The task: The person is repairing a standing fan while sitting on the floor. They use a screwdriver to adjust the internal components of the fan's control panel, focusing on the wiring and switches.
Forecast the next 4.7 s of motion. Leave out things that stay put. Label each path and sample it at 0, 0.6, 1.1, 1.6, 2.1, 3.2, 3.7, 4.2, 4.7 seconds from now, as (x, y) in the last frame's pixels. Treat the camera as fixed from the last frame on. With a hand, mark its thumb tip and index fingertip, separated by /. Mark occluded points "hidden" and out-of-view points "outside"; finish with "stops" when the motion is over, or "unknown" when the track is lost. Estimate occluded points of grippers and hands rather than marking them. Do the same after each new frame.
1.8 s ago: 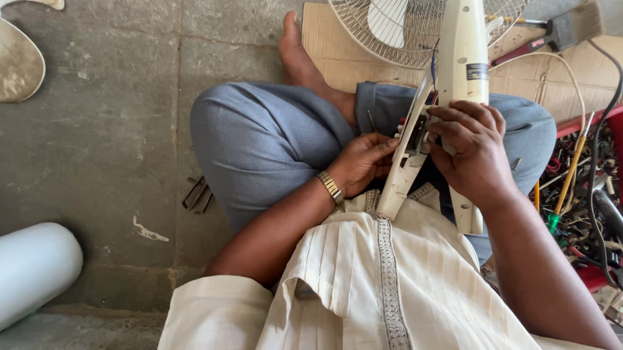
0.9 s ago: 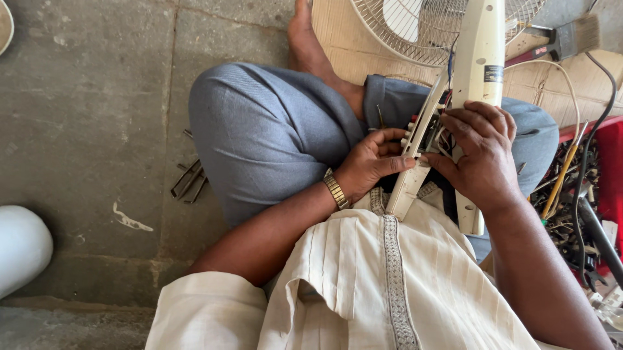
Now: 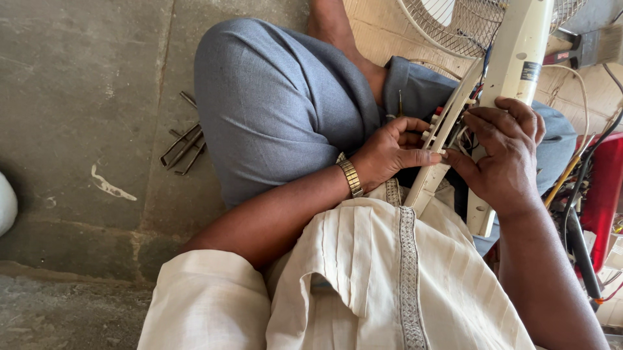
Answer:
cream standing fan with wire guard: (516, 68) (517, 65) (517, 64) (517, 62) (518, 61) (510, 64) (511, 65) (506, 65) (504, 64)
left hand: (433, 156)/(432, 132) (436, 155)/(428, 139) (437, 156)/(420, 123) (434, 164)/(423, 128) (435, 169)/(423, 128) (437, 159)/(432, 120) (433, 158)/(435, 121) (436, 152)/(433, 111) (439, 155)/(430, 109)
right hand: (445, 154)/(467, 120) (447, 151)/(468, 117) (448, 151)/(469, 117) (475, 150)/(471, 115) (467, 146)/(472, 115) (462, 141)/(470, 118) (455, 144)/(472, 117) stops

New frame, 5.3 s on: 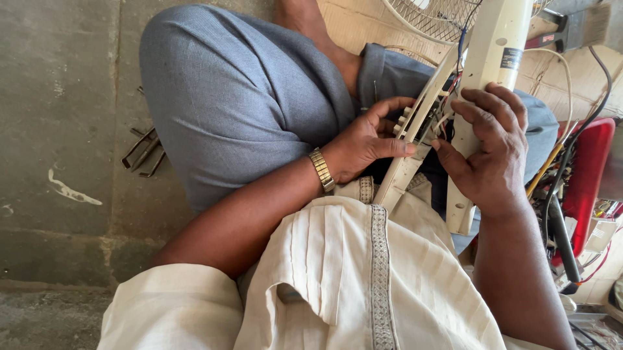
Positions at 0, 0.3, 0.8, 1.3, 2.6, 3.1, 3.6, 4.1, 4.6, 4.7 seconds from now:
cream fan control panel with push buttons: (417, 131) (413, 129) (417, 119) (419, 113) (416, 140) (415, 140) (415, 137) (414, 139) stops
cream standing fan with wire guard: (495, 56) (494, 54) (493, 48) (490, 45) (491, 74) (494, 72) (491, 74) (494, 75) (487, 78) (487, 78)
left hand: (411, 151)/(416, 106) (404, 152)/(399, 114) (408, 150)/(405, 112) (413, 148)/(407, 106) (413, 172)/(410, 127) (413, 174)/(410, 127) (414, 174)/(407, 127) (410, 169)/(409, 128) stops
right hand: (436, 141)/(458, 107) (434, 142)/(455, 104) (438, 136)/(459, 99) (439, 127)/(459, 95) (462, 150)/(452, 85) (463, 149)/(449, 100) (458, 142)/(467, 86) (464, 150)/(448, 101) (461, 142)/(470, 99) (462, 138)/(471, 99)

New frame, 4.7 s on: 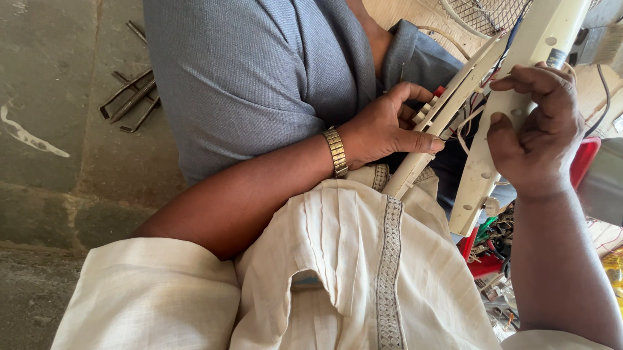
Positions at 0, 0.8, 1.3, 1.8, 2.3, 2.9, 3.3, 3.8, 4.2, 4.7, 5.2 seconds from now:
cream fan control panel with push buttons: (442, 115) (437, 118) (429, 125) (418, 112) (406, 113) (407, 96) (406, 92) (405, 93) (412, 91) (400, 91) (395, 90)
cream standing fan with wire guard: (539, 52) (531, 54) (545, 63) (533, 56) (558, 46) (543, 54) (524, 63) (532, 74) (498, 70) (496, 73) (493, 76)
left hand: (439, 148)/(435, 104) (432, 144)/(425, 101) (425, 138)/(433, 121) (419, 109)/(423, 117) (407, 96)/(413, 112) (404, 122)/(389, 90) (400, 116)/(391, 65) (399, 116)/(394, 68) (403, 125)/(398, 63) (394, 123)/(383, 65) (387, 120)/(372, 77)
right hand: (501, 117)/(522, 72) (553, 196)/(567, 191) (447, 203)/(517, 171) (406, 183)/(464, 147) (429, 185)/(471, 150) (425, 188)/(471, 152) (414, 185)/(467, 148) (424, 184)/(489, 150) (400, 135)/(434, 96) (409, 136)/(433, 100) (410, 133)/(432, 100)

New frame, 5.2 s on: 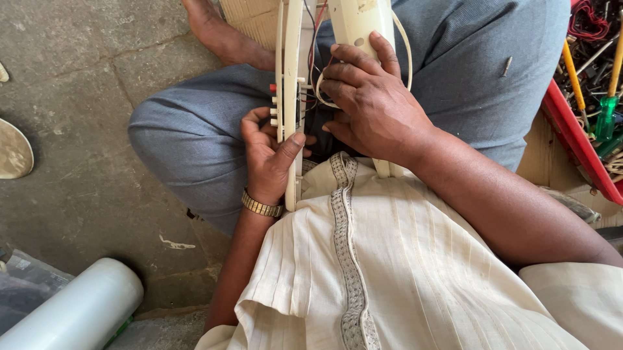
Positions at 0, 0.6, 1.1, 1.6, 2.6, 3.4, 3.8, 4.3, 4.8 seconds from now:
cream fan control panel with push buttons: (293, 103) (298, 98) (298, 97) (295, 102) (294, 103) (299, 101) (302, 108) (310, 115) (321, 134)
cream standing fan with wire guard: (359, 6) (361, 9) (362, 9) (362, 6) outside outside outside stops
left hand: (301, 134)/(272, 110) (304, 130)/(279, 107) (305, 131)/(276, 85) (302, 133)/(277, 99) (303, 135)/(275, 106) (300, 134)/(279, 103) (276, 122)/(314, 109) (280, 126)/(326, 119) (300, 131)/(328, 120)
right hand: (328, 127)/(322, 86) (338, 125)/(327, 84) (337, 123)/(328, 85) (334, 125)/(325, 88) (333, 127)/(324, 90) (336, 130)/(327, 92) (406, 63)/(418, 30) (355, 154)/(342, 106) (329, 189)/(313, 133)

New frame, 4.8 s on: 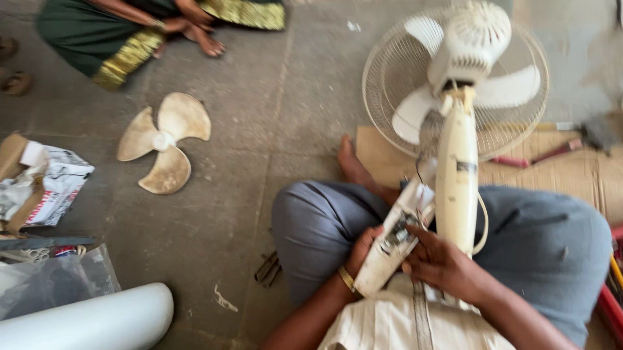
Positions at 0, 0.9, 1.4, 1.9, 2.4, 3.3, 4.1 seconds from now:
cream fan control panel with push buttons: (396, 236) (403, 231) (404, 233) (397, 231) (408, 232) stops
left hand: (381, 228)/(405, 229) (390, 231)/(396, 226) (390, 233)/(397, 226) (369, 219)/(398, 230) (391, 227)/(405, 225) stops
right hand: (406, 268)/(401, 228) (405, 270)/(410, 227) (466, 243)/(472, 218) (419, 282)/(410, 249) (509, 226)/(539, 204) (516, 220)/(543, 209) (517, 222)/(541, 211)

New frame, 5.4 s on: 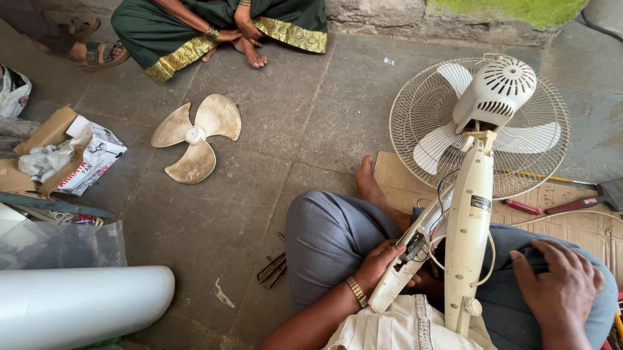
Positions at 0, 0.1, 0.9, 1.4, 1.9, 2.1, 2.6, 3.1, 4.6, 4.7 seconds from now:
cream fan control panel with push buttons: (411, 248) (410, 246) (414, 242) (415, 245) (413, 242) (413, 243) (413, 245) (413, 243) (421, 239) (421, 239)
left hand: (397, 244)/(408, 247) (399, 244)/(410, 246) (409, 251)/(408, 234) (410, 249)/(406, 235) (410, 248)/(407, 234) (410, 248)/(407, 234) (410, 247)/(407, 235) (408, 243)/(409, 234) (415, 249)/(411, 233) (415, 249)/(408, 233)
right hand: (516, 254)/(538, 248) (528, 256)/(544, 251) (511, 254)/(519, 240) (442, 247)/(442, 198) (444, 253)/(434, 195) (440, 251)/(433, 196) (429, 245)/(425, 195) (435, 240)/(422, 197) (574, 285)/(588, 268) (571, 285)/(588, 270)

